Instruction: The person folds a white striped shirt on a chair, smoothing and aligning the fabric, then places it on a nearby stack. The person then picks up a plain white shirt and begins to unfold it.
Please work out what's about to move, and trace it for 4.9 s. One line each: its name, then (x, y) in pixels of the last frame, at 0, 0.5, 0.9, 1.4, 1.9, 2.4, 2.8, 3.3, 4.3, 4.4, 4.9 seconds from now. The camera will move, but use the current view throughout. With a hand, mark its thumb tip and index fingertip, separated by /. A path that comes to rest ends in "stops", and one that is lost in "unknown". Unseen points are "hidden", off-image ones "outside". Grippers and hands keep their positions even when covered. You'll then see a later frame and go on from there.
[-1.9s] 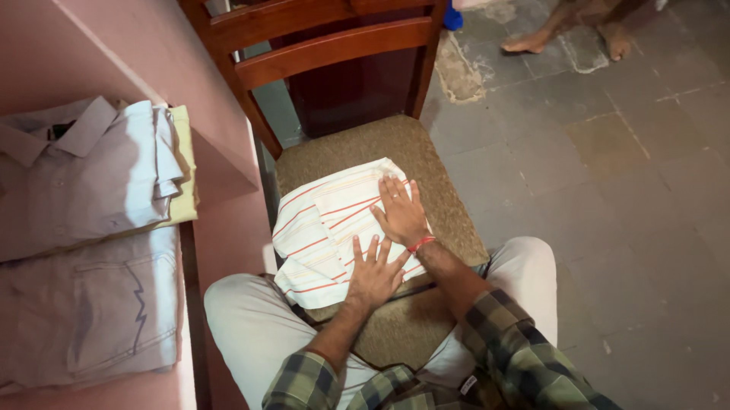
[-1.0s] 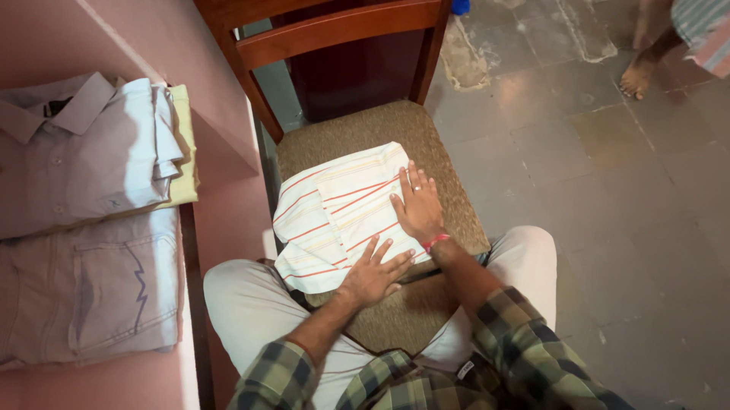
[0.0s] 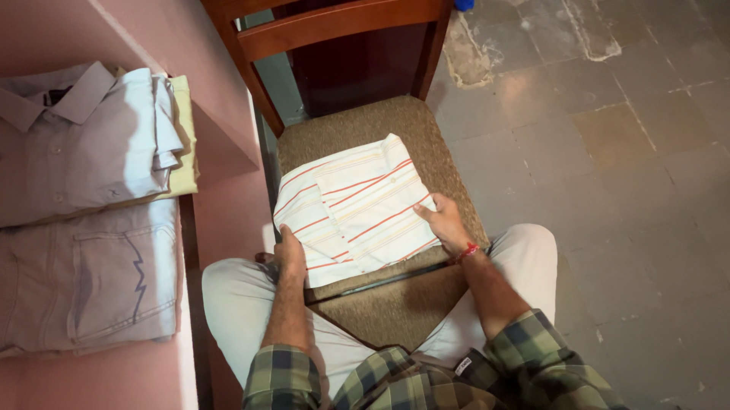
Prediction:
left hand: (283, 224)/(288, 242) (316, 220)/(292, 216) (344, 163)/(330, 160) (349, 186)/(314, 193) (356, 232)/(329, 206) (387, 257)/(392, 240) (382, 268)/(384, 265) (394, 144)/(389, 138) (429, 231)/(412, 200) (427, 237)/(411, 206) (358, 177)/(334, 163)
right hand: (415, 206)/(416, 204) (431, 201)/(429, 201) (430, 220)/(433, 222) (424, 242)/(425, 235) (431, 249)/(435, 234) (439, 234)/(439, 216) (436, 241)/(431, 238) (433, 244)/(434, 238) (405, 198)/(398, 185) (386, 194)/(385, 171) (401, 172)/(416, 148)

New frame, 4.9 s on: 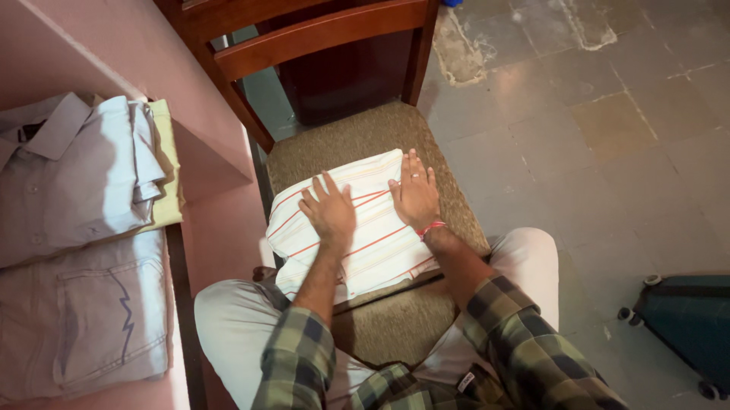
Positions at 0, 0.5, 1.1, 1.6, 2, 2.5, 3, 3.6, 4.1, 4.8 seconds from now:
white shirt with red stripes: (351, 225) (349, 225) (347, 228) (355, 222) (358, 222) (356, 224) (345, 226) (339, 228) (336, 228) (385, 212)
left hand: (349, 188)/(323, 174) (320, 183)/(312, 184) (263, 241)/(278, 253) (276, 257)/(277, 262) (262, 249)/(280, 239) (247, 256)/(263, 235) (237, 269)/(242, 239) (240, 275)/(240, 240) (241, 272)/(241, 235) (418, 242)/(411, 230)
right hand: (392, 181)/(407, 155) (393, 184)/(402, 161) (397, 205)/(412, 206) (417, 199)/(420, 197) (438, 201)/(440, 199) (407, 213)/(421, 189) (346, 233)/(361, 199) (357, 179)/(361, 173) (362, 216)/(366, 186) (435, 187)/(407, 176)

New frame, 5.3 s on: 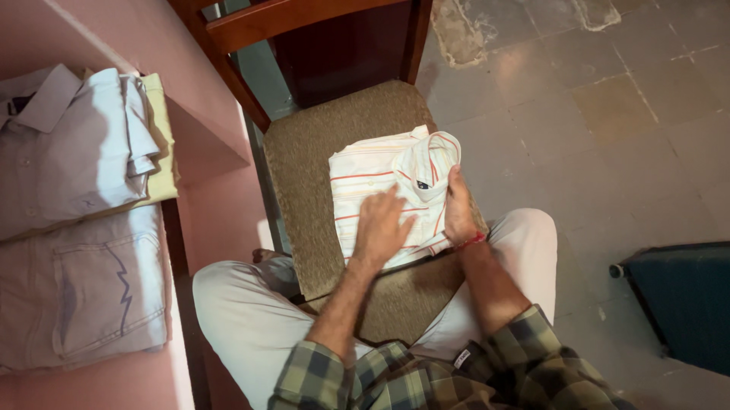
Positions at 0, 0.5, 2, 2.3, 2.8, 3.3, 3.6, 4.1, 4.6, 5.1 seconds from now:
white shirt with red stripes: (390, 198) (395, 201) (400, 202) (399, 199) (399, 198) (398, 196) (400, 201) (374, 206) (368, 211) (368, 211)
left hand: (415, 219)/(404, 200) (349, 143)/(348, 147) (347, 152)/(348, 155) (338, 142)/(335, 149) (391, 148)/(379, 153) (396, 142)/(378, 127) (394, 159)/(378, 151) (324, 206)/(323, 212) (306, 208)/(305, 206) (305, 195)/(306, 198)
right hand: (457, 165)/(434, 155) (452, 187)/(449, 170) (456, 184)/(454, 183) (460, 183)/(459, 182) (455, 189)/(458, 195) (448, 189)/(470, 182) (433, 221)/(453, 224) (435, 177)/(440, 160) (421, 199)/(425, 195) (416, 197)/(420, 196)

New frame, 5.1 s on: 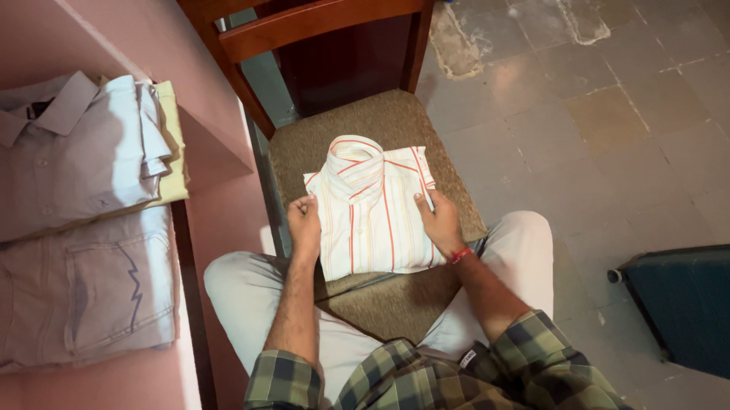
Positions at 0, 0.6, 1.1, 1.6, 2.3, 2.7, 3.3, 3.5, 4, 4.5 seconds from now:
left hand: (312, 196)/(313, 200) (302, 195)/(313, 211) (316, 197)/(320, 190) (315, 240)/(326, 239) (318, 261)/(326, 257) (322, 261)/(326, 257) (316, 260)/(318, 261) (314, 267)/(323, 269) (321, 267)/(322, 275) (320, 263)/(308, 266)
right hand: (420, 197)/(423, 196) (421, 185)/(424, 186) (415, 187)/(428, 177) (433, 214)/(424, 220) (434, 232)/(429, 233) (439, 235)/(438, 243) (438, 236)/(437, 237) (436, 255)/(438, 251) (434, 249)/(451, 248) (442, 243)/(447, 237)

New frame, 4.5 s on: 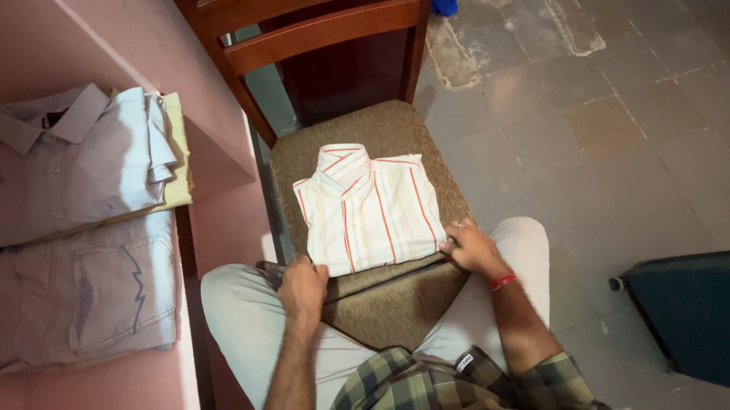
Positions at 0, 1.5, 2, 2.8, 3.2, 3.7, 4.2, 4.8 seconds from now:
left hand: (321, 265)/(308, 268) (331, 180)/(319, 163) (339, 171)/(328, 172) (340, 204)/(359, 174) (360, 202)/(367, 194) (356, 185)/(356, 176) (330, 187)/(320, 181) (328, 189)/(333, 189)
right hand: (441, 246)/(446, 240) (391, 173)/(391, 152) (363, 176)/(376, 180) (394, 201)/(391, 193) (398, 201)/(391, 193) (392, 197)/(391, 188) (389, 200)/(382, 196) (396, 193)/(386, 188)

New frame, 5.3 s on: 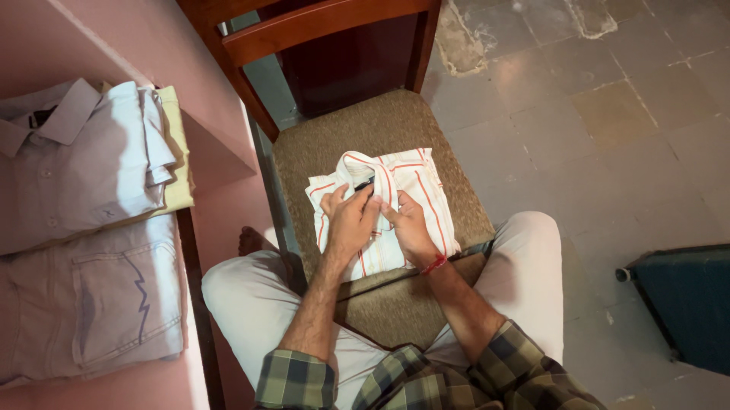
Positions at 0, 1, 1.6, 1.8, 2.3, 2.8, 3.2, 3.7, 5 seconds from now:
left hand: (378, 201)/(372, 188) (326, 189)/(333, 190) (316, 187)/(324, 186) (315, 186)/(320, 181) (314, 188)/(320, 184) (321, 191)/(318, 180) (334, 188)/(328, 166) (314, 186)/(309, 186) (323, 210)/(324, 222)
right hand: (383, 204)/(378, 194) (365, 175)/(355, 158) (385, 178)/(367, 171) (383, 174)/(371, 172) (378, 168)/(372, 166) (380, 175)/(386, 160) (383, 179)/(388, 158) (425, 156)/(429, 147) (427, 205)/(436, 210)

